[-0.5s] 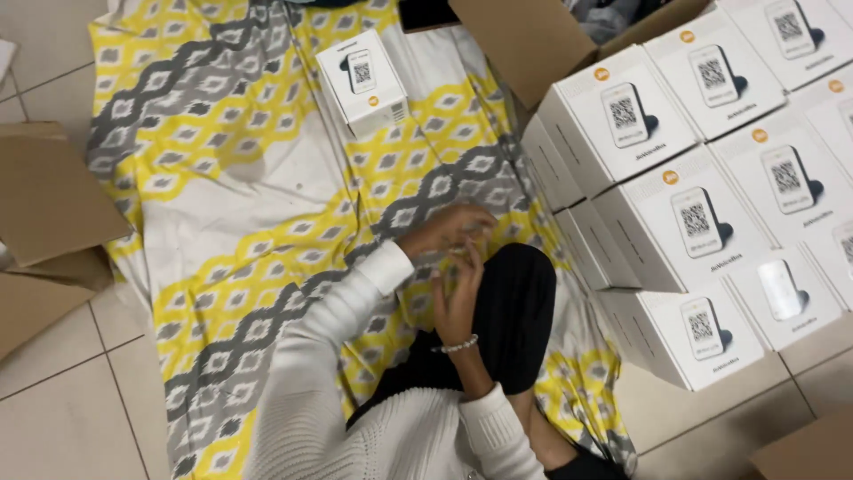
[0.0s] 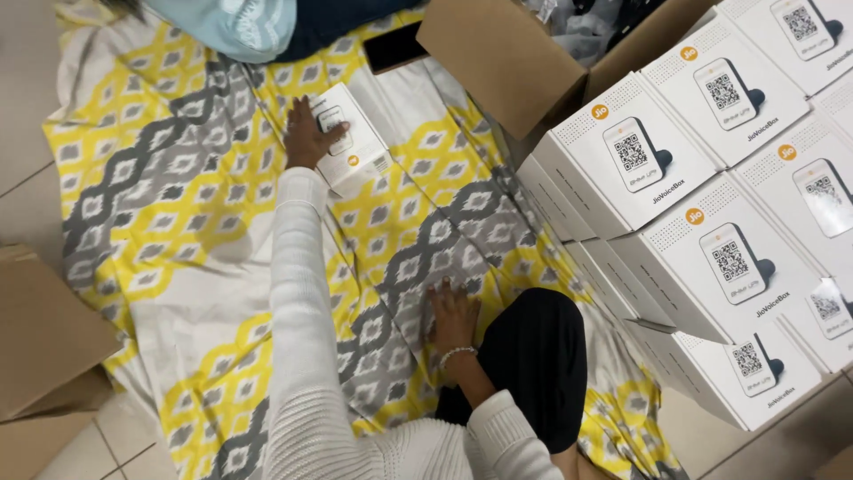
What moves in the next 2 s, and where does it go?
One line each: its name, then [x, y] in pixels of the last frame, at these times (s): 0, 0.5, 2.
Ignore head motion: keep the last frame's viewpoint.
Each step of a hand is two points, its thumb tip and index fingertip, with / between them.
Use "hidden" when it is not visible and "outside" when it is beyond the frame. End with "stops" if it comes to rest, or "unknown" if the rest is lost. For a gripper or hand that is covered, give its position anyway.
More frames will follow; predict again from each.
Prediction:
white JioVoiceBox product box: [346, 137] [390, 223] outside
left hand: [353, 127]/[309, 94] [390, 226]/[358, 185] outside/[652, 466]
right hand: [430, 336]/[433, 287] [416, 325]/[429, 280] outside

